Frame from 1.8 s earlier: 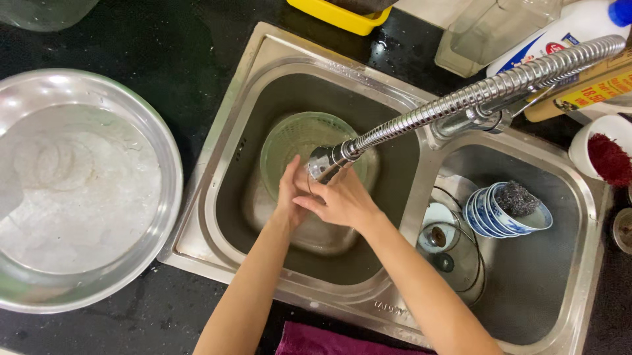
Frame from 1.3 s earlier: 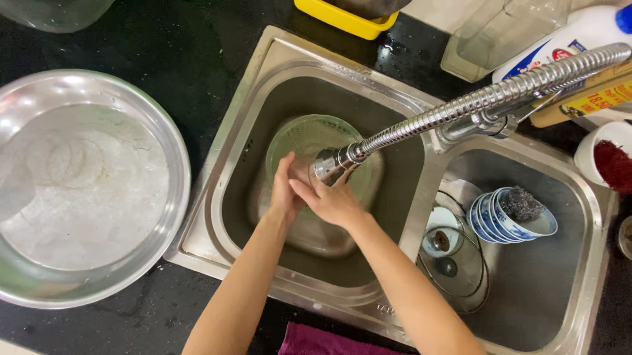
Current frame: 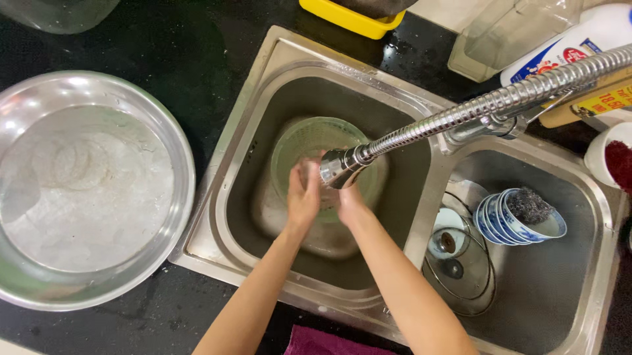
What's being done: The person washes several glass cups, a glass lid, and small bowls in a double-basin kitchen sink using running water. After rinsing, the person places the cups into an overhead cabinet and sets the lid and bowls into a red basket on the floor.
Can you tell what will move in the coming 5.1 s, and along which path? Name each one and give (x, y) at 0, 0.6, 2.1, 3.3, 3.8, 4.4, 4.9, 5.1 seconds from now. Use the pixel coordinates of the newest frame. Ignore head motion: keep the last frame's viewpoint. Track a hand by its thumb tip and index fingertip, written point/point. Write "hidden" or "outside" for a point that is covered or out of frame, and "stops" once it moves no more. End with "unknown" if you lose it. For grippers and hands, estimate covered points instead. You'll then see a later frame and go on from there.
clear drinking glass: (322, 182) (329, 182) (339, 334) hidden hidden hidden hidden hidden
left hand: (313, 166)/(309, 160) (297, 162)/(346, 168) outside/(392, 321) unknown
right hand: (340, 156)/(322, 161) (318, 206)/(344, 159) (464, 325)/(468, 268) unknown

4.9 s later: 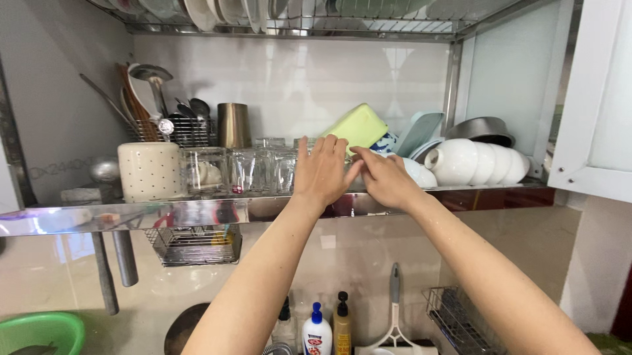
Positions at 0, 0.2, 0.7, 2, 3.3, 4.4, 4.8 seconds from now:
pale blue plastic lid: (419, 133) (419, 133) (419, 133) (425, 112) (422, 118) stops
lime green plastic container: (355, 129) (355, 129) (355, 129) (355, 129) (348, 134) (394, 74) (404, 76)
left hand: (359, 163)/(342, 145) (357, 174)/(354, 158) (295, 353)/(316, 330) (362, 221)/(353, 204) (366, 224)/(356, 208) (364, 145)/(354, 127) (357, 141)/(346, 129)
right hand: (364, 170)/(355, 150) (367, 179)/(363, 157) (387, 276)/(392, 271) (430, 101)/(445, 95) (368, 162)/(345, 117) (405, 105)/(419, 61) (414, 105)/(425, 60)

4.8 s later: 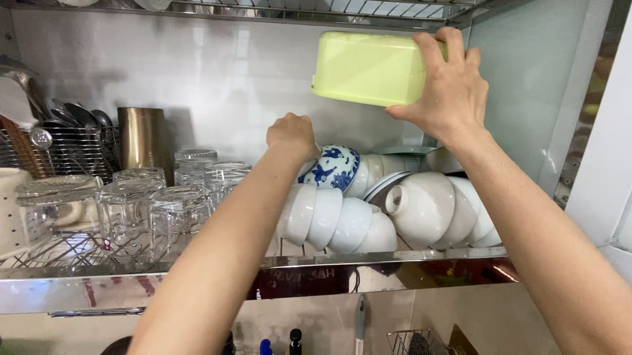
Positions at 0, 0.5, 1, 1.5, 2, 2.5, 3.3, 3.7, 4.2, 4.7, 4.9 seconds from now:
lime green plastic container: (375, 69) (414, 28) (412, 68) (441, 101) (433, 115) (437, 120) hidden hidden hidden hidden hidden
small clear plastic lid: (308, 166) (364, 104) hidden hidden hidden hidden hidden hidden hidden hidden hidden
left hand: (315, 154)/(301, 134) (345, 123)/(353, 59) (395, 160)/(417, 124) (378, 158)/(379, 152) (273, 241)/(265, 225) outside outside outside outside outside outside
right hand: (395, 111)/(417, 40) (420, 80)/(472, 6) (421, 106)/(449, 33) (399, 131)/(415, 83) (407, 133)/(413, 102) (315, 246)/(355, 255) outside outside outside outside outside

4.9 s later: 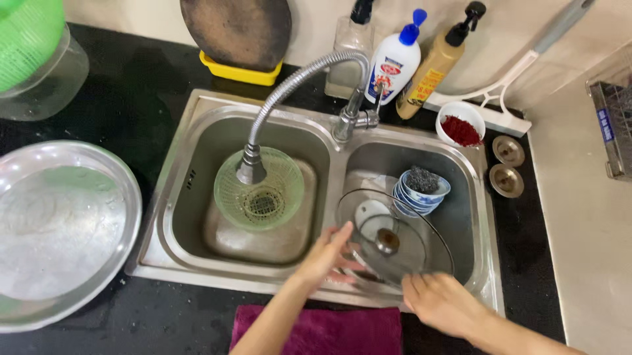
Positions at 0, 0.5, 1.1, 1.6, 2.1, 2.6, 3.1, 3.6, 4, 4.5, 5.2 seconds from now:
large glass pot lid with metal knob: (393, 243) (295, 226) (262, 186) (261, 181) (253, 179) (280, 180) (244, 182) (155, 130) (161, 188) (265, 170) (259, 170)
chrome faucet lever: (377, 106) (377, 106) (394, 106) (355, 87) stops
left hand: (344, 225)/(342, 225) (251, 231)/(258, 219) (217, 202)/(230, 191) (209, 190)/(230, 184) (206, 191)/(226, 184) (255, 186)/(246, 193) (199, 170)/(193, 175) (144, 148)/(129, 151) (142, 225)/(151, 211) (249, 200)/(239, 174) (213, 167)/(222, 174)
right hand: (409, 298)/(410, 279) (395, 121)/(392, 127) (408, 85)/(405, 93) (347, 146)/(356, 126) (254, 185)/(238, 162) (333, 165)/(335, 154) (296, 177)/(296, 176) (223, 161)/(203, 176) (225, 182)/(208, 187) (325, 165)/(318, 160) (317, 156)/(315, 154)

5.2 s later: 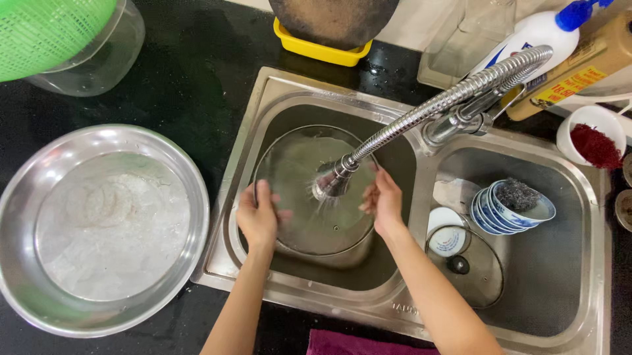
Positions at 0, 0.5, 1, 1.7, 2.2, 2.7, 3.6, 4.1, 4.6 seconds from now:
large glass pot lid with metal knob: (316, 190) (300, 196) (338, 193) (305, 199) (341, 195) (296, 193) (301, 215) (346, 202) (330, 211)
left hand: (262, 182)/(269, 187) (237, 182)/(258, 206) (304, 182)/(280, 164) (249, 179)/(258, 179) (306, 199)/(275, 181) (251, 162)/(254, 166) (254, 217)/(232, 197) (293, 219)/(293, 207) (271, 225)/(271, 213)
right hand: (379, 172)/(373, 166) (326, 165)/(323, 146) (395, 155)/(383, 159) (361, 177)/(352, 182) (395, 160)/(388, 159) (340, 178)/(330, 181) (363, 199)/(362, 182) (324, 255)/(320, 219) (433, 172)/(433, 159)

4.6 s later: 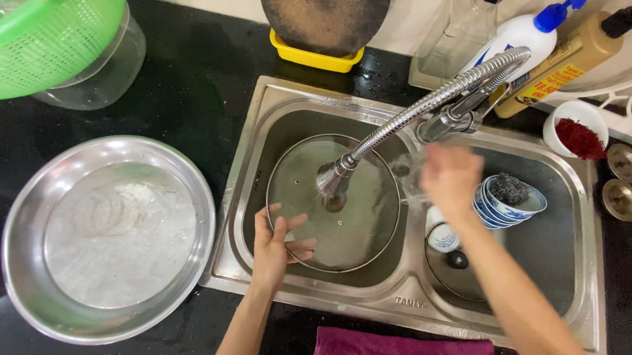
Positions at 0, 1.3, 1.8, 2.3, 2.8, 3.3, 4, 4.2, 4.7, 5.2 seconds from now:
large glass pot lid with metal knob: (334, 203) (352, 295) (575, 251) (583, 263) (586, 290) (533, 295) outside outside outside outside
left hand: (279, 218)/(279, 207) outside outside/(405, 321) (426, 354)/(423, 321) outside/(433, 334) outside/(521, 329) outside outside outside outside
right hand: (430, 162)/(430, 150) (468, 258)/(430, 258) (610, 280)/(618, 255) (611, 292)/(624, 267) (620, 309)/outside outside/(586, 351) outside outside outside outside

